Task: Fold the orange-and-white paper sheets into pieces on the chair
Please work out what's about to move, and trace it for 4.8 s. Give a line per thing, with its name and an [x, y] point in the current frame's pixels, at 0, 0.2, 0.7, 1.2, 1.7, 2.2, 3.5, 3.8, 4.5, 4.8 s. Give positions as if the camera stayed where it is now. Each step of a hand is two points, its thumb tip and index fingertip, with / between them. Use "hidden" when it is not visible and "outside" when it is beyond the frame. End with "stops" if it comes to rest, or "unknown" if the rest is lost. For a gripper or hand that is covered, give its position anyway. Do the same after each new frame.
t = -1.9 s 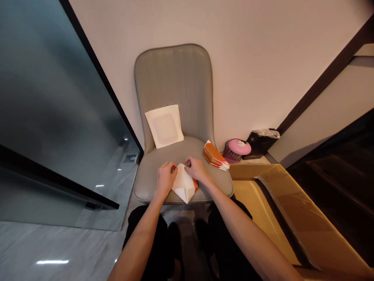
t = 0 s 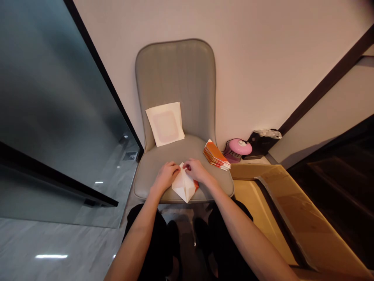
left hand: [178, 170]/[181, 173] [178, 170]/[181, 173] [178, 171]/[182, 174] [179, 171]/[181, 175] [179, 171]/[182, 174] [178, 171]/[181, 175] [178, 176]/[183, 175] [179, 176]/[185, 174] [173, 175]/[174, 177] [176, 172]/[176, 168]

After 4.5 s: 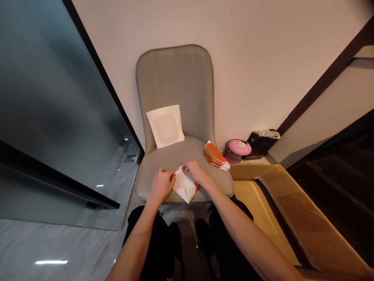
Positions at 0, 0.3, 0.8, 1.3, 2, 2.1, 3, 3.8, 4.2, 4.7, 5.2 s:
orange-and-white folded paper sheet: [185, 183] [186, 184] [184, 186] [180, 173] [182, 171] [182, 172] [182, 172] [182, 170] [181, 171] stops
left hand: [174, 176]/[175, 178] [177, 173]/[177, 169] [179, 173]/[177, 169] [160, 162]/[160, 161] [170, 171]/[172, 171] [170, 171]/[172, 171] [177, 183]/[175, 178] [169, 178]/[174, 176] [170, 176]/[172, 181] [171, 176]/[171, 179] [175, 181]/[178, 179]
right hand: [184, 170]/[181, 171] [184, 171]/[180, 164] [184, 171]/[183, 165] [191, 161]/[191, 161] [194, 167]/[191, 164] [195, 167]/[192, 164] [192, 179]/[189, 169] [196, 172]/[191, 172] [195, 172]/[192, 175] [192, 172]/[191, 173] [189, 179]/[185, 179]

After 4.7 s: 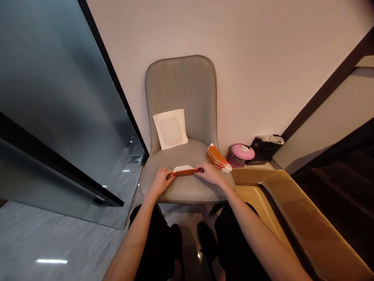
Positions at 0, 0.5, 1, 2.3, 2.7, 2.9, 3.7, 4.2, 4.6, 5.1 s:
left hand: [175, 175]/[174, 178] [178, 180]/[181, 178] [175, 174]/[177, 176] [178, 180]/[185, 171] [176, 190]/[174, 175] [181, 186]/[174, 174] [174, 188]/[168, 176] [179, 180]/[174, 170] [181, 184]/[175, 172] [175, 178]/[172, 173]
right hand: [195, 173]/[193, 174] [192, 179]/[188, 179] [192, 175]/[192, 177] [183, 180]/[184, 170] [187, 188]/[189, 172] [189, 189]/[191, 172] [195, 191]/[196, 176] [189, 178]/[190, 166] [184, 181]/[189, 169] [194, 174]/[195, 170]

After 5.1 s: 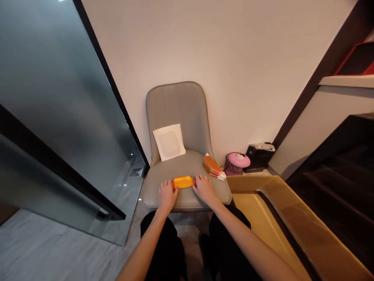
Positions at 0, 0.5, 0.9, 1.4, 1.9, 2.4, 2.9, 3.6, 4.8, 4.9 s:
orange-and-white folded paper sheet: [183, 182] [186, 182] [188, 178] [199, 178] [193, 169] [201, 173] [198, 175] [194, 176] [192, 195] [193, 192]
left hand: [176, 187]/[173, 182] [176, 185]/[174, 179] [181, 180]/[180, 178] [197, 184]/[194, 185] [196, 178]/[195, 187] [196, 182]/[196, 192] [190, 184]/[190, 192] [195, 186]/[193, 191] [192, 181]/[191, 189] [194, 184]/[194, 189]
right hand: [193, 183]/[195, 179] [196, 184]/[196, 184] [197, 178]/[196, 177] [197, 176]/[196, 178] [198, 175]/[194, 168] [195, 174]/[188, 173] [199, 174]/[193, 171] [200, 172]/[197, 167] [193, 175]/[196, 184] [196, 173]/[198, 181]

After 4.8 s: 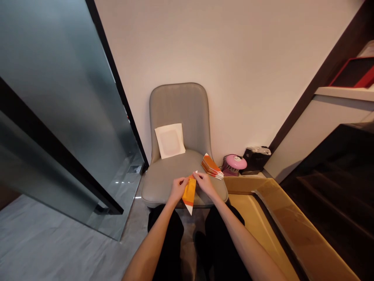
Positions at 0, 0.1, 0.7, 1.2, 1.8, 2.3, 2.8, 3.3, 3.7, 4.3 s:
orange-and-white folded paper sheet: [190, 191] [191, 188] [191, 171] [196, 172] [197, 176] [194, 173] [196, 175] [191, 170] [187, 171] [188, 171]
left hand: [191, 178]/[189, 186] [193, 181]/[192, 186] [191, 178]/[190, 185] [193, 179]/[192, 188] [193, 181]/[193, 191] [189, 180]/[189, 190] [191, 179]/[188, 188] [195, 179]/[193, 168] [188, 173]/[186, 165] [181, 172]/[182, 166]
right hand: [192, 172]/[194, 181] [195, 170]/[197, 179] [201, 170]/[201, 161] [193, 173]/[186, 173] [207, 167]/[199, 166] [216, 165]/[210, 162] [200, 172]/[194, 170] [194, 171]/[191, 165] [191, 172]/[185, 167] [194, 170]/[188, 165]

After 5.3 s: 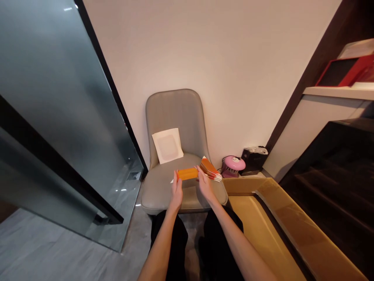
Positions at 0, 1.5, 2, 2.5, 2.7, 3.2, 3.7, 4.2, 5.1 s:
orange-and-white folded paper sheet: [188, 174] [179, 172] [180, 173] [186, 173] [186, 174] [192, 172] [194, 171] [209, 162] [206, 165]
left hand: [180, 177]/[176, 169] [171, 177]/[164, 170] [171, 177]/[165, 170] [177, 178]/[171, 170] [178, 178]/[172, 170] [173, 177]/[174, 176] [194, 186]/[192, 191] [192, 189]/[194, 192] [192, 189]/[194, 191]
right hand: [199, 171]/[194, 165] [198, 172]/[201, 163] [198, 171]/[197, 169] [202, 170]/[196, 177] [200, 171]/[194, 176] [208, 168]/[203, 177] [192, 176]/[192, 178] [213, 161]/[212, 157] [201, 169]/[203, 166]

